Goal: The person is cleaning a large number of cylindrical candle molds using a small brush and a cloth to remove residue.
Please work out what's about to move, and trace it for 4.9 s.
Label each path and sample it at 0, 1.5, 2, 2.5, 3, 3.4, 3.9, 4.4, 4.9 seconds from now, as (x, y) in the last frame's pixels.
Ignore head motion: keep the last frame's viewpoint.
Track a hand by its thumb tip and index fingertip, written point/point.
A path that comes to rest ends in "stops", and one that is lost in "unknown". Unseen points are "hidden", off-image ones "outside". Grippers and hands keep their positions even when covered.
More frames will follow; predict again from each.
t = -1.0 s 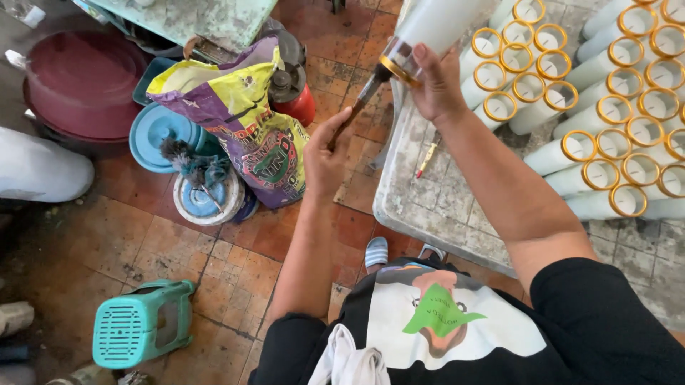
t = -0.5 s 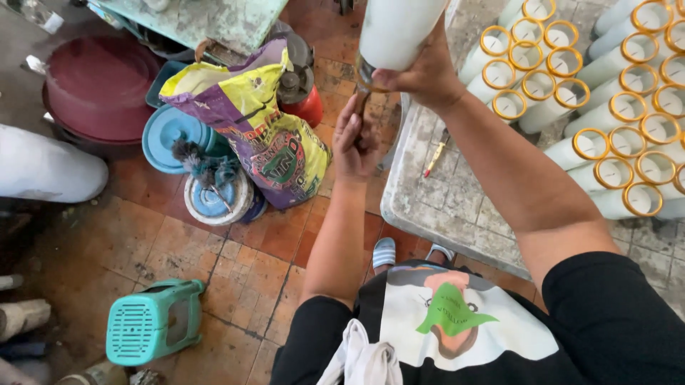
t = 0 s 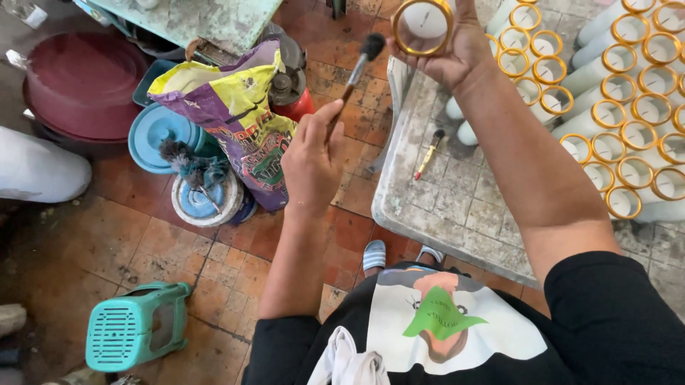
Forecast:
brown-handled brush: (351, 83) (290, 69) (308, 95) (352, 130) (376, 105) (379, 115) (331, 158) (411, 148) (430, 145)
gold-rimmed white glass candle: (424, 24) (389, 4) (378, 32) (419, 68) (419, 87) (429, 88) (501, 154) (570, 157) (652, 130)
left hand: (339, 123)/(338, 103) (310, 122)/(304, 98) (307, 135)/(302, 111) (332, 162)/(331, 141) (368, 126)/(367, 103) (352, 124)/(366, 120) (323, 174)/(332, 160) (396, 171)/(409, 160) (418, 168)/(426, 159)
right hand: outside (361, 60)/outside (357, 79)/outside (438, 34)/(397, 51) (418, 55)/(394, 72) (439, 64)/(403, 74) (495, 144)/(471, 140) (538, 167)/(510, 159) (531, 183)/(520, 178)

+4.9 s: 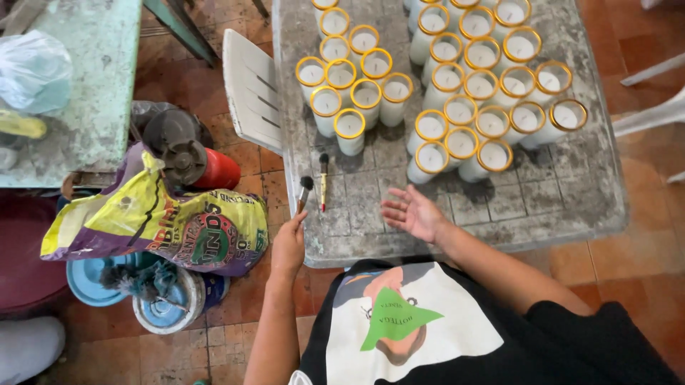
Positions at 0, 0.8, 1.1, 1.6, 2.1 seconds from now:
brown-handled brush: (303, 199) (288, 216) (315, 176) (367, 149) (363, 155)
gold-rimmed white glass candle: (394, 101) (388, 138) (368, 195) stops
gold-rimmed white glass candle: (426, 133) (426, 133) (426, 133) (426, 133) (387, 131)
left hand: (301, 227)/(307, 212) (292, 244)/(296, 228) (339, 221)/(332, 194) (388, 217)/(367, 175) (384, 213)/(364, 178)
right hand: (413, 183)/(399, 185) (381, 151)/(388, 114) (369, 211)/(368, 169) (436, 175)/(406, 158) (393, 145)/(386, 107)

